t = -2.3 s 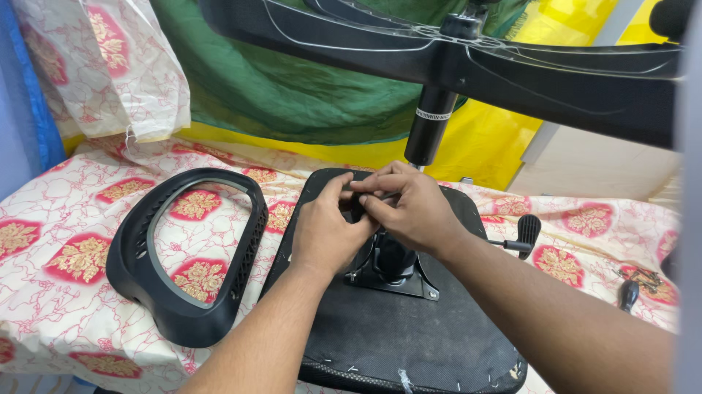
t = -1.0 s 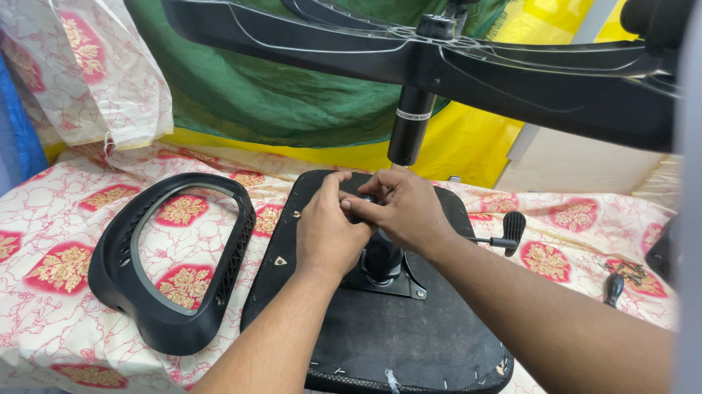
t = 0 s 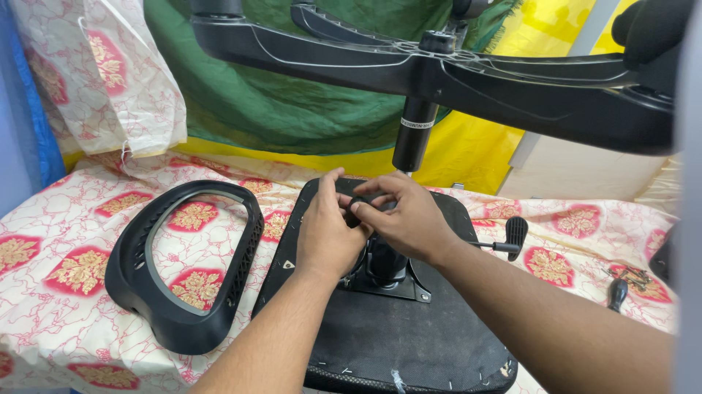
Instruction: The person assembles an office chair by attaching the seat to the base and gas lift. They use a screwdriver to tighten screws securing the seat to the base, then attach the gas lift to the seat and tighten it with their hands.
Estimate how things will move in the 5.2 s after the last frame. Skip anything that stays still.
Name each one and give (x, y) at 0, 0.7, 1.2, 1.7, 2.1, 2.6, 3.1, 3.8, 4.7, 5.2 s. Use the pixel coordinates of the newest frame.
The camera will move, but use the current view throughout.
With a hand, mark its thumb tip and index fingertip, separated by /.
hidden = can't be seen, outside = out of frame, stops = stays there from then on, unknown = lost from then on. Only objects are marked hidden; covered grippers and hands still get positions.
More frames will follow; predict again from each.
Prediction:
left hand: (370, 222)/(339, 172) (376, 226)/(346, 179) (376, 230)/(349, 193) (373, 219)/(356, 186) (368, 228)/(355, 192) (376, 225)/(359, 179) (375, 220)/(356, 187) (373, 224)/(356, 191) (366, 218)/(349, 182) (371, 227)/(350, 186)
right hand: (353, 208)/(357, 193) (349, 209)/(356, 192) (360, 211)/(370, 196) (363, 207)/(354, 193) (346, 213)/(372, 209) (357, 206)/(364, 202) (361, 206)/(356, 194) (355, 203)/(353, 193) (357, 201)/(348, 190) (347, 205)/(361, 203)

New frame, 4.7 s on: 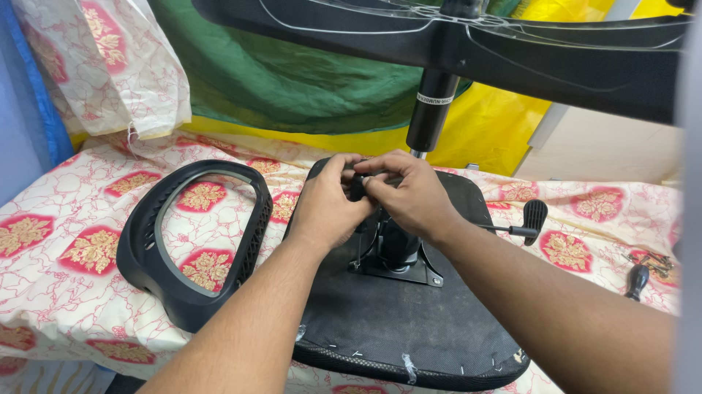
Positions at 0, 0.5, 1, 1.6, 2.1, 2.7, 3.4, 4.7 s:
left hand: (376, 200)/(358, 162) (381, 209)/(358, 166) (379, 194)/(366, 160) (385, 203)/(361, 161) (378, 206)/(355, 157) (380, 206)/(349, 160) (369, 198)/(340, 157) (371, 212)/(349, 167)
right hand: (366, 182)/(356, 170) (355, 186)/(370, 184) (367, 181)/(363, 170) (362, 177)/(375, 168) (352, 187)/(369, 180) (363, 179)/(362, 171) (359, 185)/(359, 175) (352, 193)/(368, 184)

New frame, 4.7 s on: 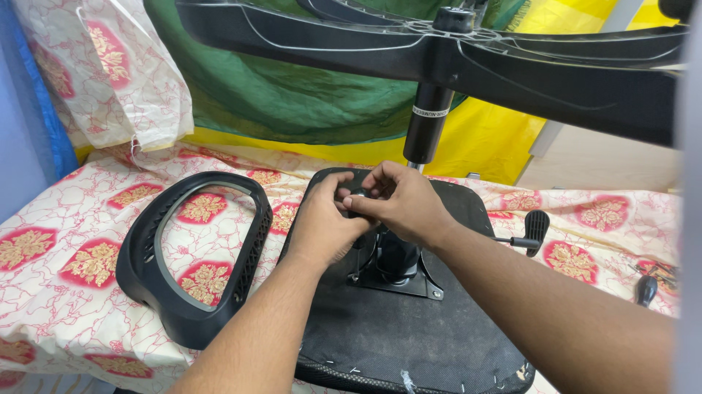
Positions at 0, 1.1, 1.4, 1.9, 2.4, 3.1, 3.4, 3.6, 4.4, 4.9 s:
left hand: (372, 223)/(349, 178) (368, 215)/(348, 183) (372, 216)/(350, 176) (372, 225)/(356, 193) (372, 226)/(356, 196) (371, 227)/(357, 197) (375, 225)/(358, 190) (373, 232)/(358, 195) (374, 231)/(350, 200) (375, 217)/(360, 188)
right hand: (352, 204)/(369, 195) (347, 210)/(352, 185) (355, 202)/(347, 184) (348, 206)/(358, 189) (347, 204)/(358, 195) (352, 201)/(362, 186) (351, 204)/(351, 197) (349, 203)/(368, 199) (347, 212)/(376, 199) (354, 207)/(354, 184)

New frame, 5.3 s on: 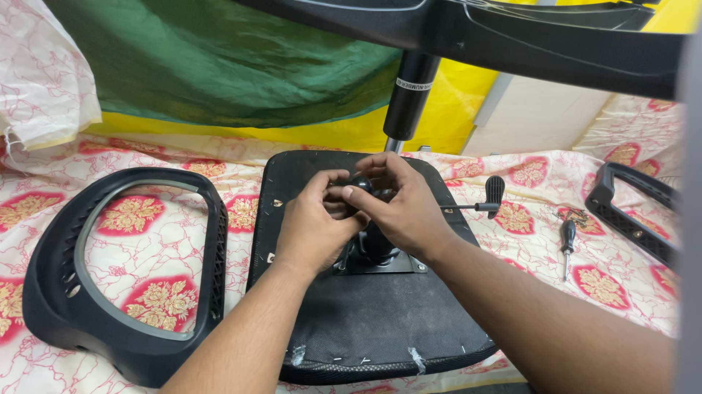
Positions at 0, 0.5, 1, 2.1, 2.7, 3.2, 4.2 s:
left hand: (369, 215)/(347, 178) (368, 224)/(349, 185) (366, 225)/(350, 189) stops
right hand: (351, 193)/(359, 172) (347, 200)/(370, 184) (341, 196)/(361, 188) (338, 198)/(341, 174) stops

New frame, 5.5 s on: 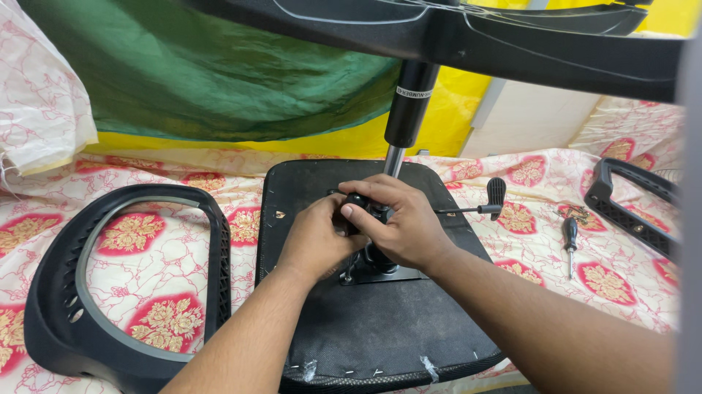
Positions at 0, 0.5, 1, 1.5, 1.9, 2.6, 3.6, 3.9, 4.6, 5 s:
black-handled screwdriver: (349, 222) (351, 220) (346, 222) (350, 221) (349, 223) (350, 221) (466, 253) (469, 276) (454, 289) (524, 271)
left hand: (366, 234)/(353, 212) (365, 236)/(352, 219) (360, 234)/(352, 212) (367, 233)/(355, 215) (362, 235)/(353, 213) (363, 239)/(354, 209) (344, 277)/(341, 264) (346, 270)/(343, 265) (394, 264)/(384, 261) (511, 278)/(499, 268)
right hand: (349, 210)/(343, 187) (356, 210)/(344, 190) (344, 212)/(342, 184) (352, 214)/(346, 182) (351, 216)/(346, 184) (356, 212)/(346, 184) (508, 237)/(497, 243) (511, 271)/(497, 274) (505, 264)/(493, 277) (575, 269)/(565, 286)

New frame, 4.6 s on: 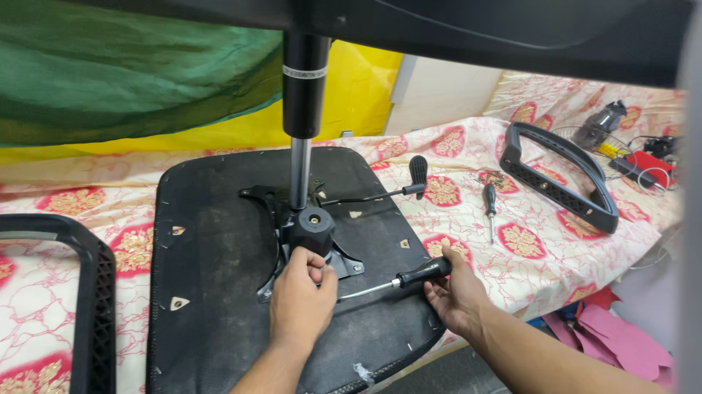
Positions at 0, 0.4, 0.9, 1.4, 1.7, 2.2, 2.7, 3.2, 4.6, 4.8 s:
black-handled screwdriver: (400, 281) (467, 250) (538, 236) (570, 212) (544, 212) (539, 213) (544, 203) (547, 171) (469, 216) (472, 222)
small metal screw: hidden hidden hidden hidden hidden (483, 186) (493, 171) (529, 176) hidden (469, 243)
left hand: (328, 270)/(318, 268) (452, 265)/(440, 256) (525, 212)/(518, 219) (510, 177)/(509, 188) (504, 192)/(496, 197) (484, 191)/(477, 187) (497, 174)/(490, 173) (533, 182)/(526, 184) (458, 221)/(446, 220) (455, 225)/(445, 226)
right hand: (447, 248)/(437, 263) (513, 242)/(505, 259) (567, 265)/(545, 245) (554, 229)/(565, 240) (538, 224)/(549, 235) (533, 221)/(541, 228) (539, 213)/(540, 219) (541, 175)/(533, 182) (459, 228)/(462, 235) (465, 236)/(471, 243)

